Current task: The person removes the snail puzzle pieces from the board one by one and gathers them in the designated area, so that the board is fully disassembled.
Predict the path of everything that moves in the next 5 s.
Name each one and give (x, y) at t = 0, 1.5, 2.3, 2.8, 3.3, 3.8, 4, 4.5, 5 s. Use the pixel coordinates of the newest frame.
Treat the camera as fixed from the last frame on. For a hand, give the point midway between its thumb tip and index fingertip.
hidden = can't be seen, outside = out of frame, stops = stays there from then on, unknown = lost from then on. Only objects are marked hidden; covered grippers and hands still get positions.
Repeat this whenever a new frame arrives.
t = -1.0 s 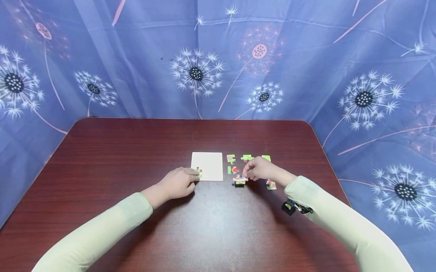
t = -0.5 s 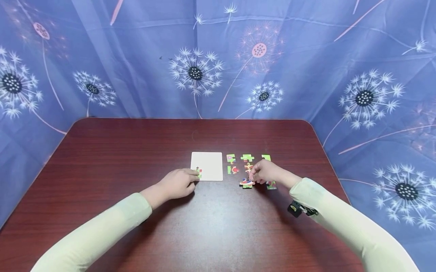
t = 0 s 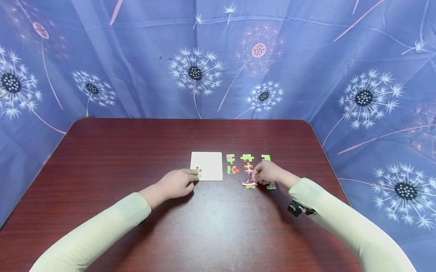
mostly green corner puzzle piece: (198, 172) (198, 172) (198, 172) (196, 173) (196, 172) (197, 169) (202, 168) (212, 170) (221, 177)
right hand: (255, 181) (226, 166) (204, 172) (204, 173) (204, 171) (205, 168) (209, 166) (219, 168) (227, 174)

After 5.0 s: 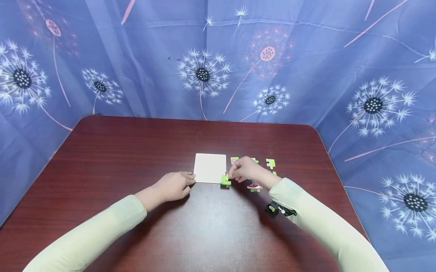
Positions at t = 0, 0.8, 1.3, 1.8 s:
mostly green corner puzzle piece: (225, 180) (236, 184) stops
right hand: (232, 177) (242, 183) stops

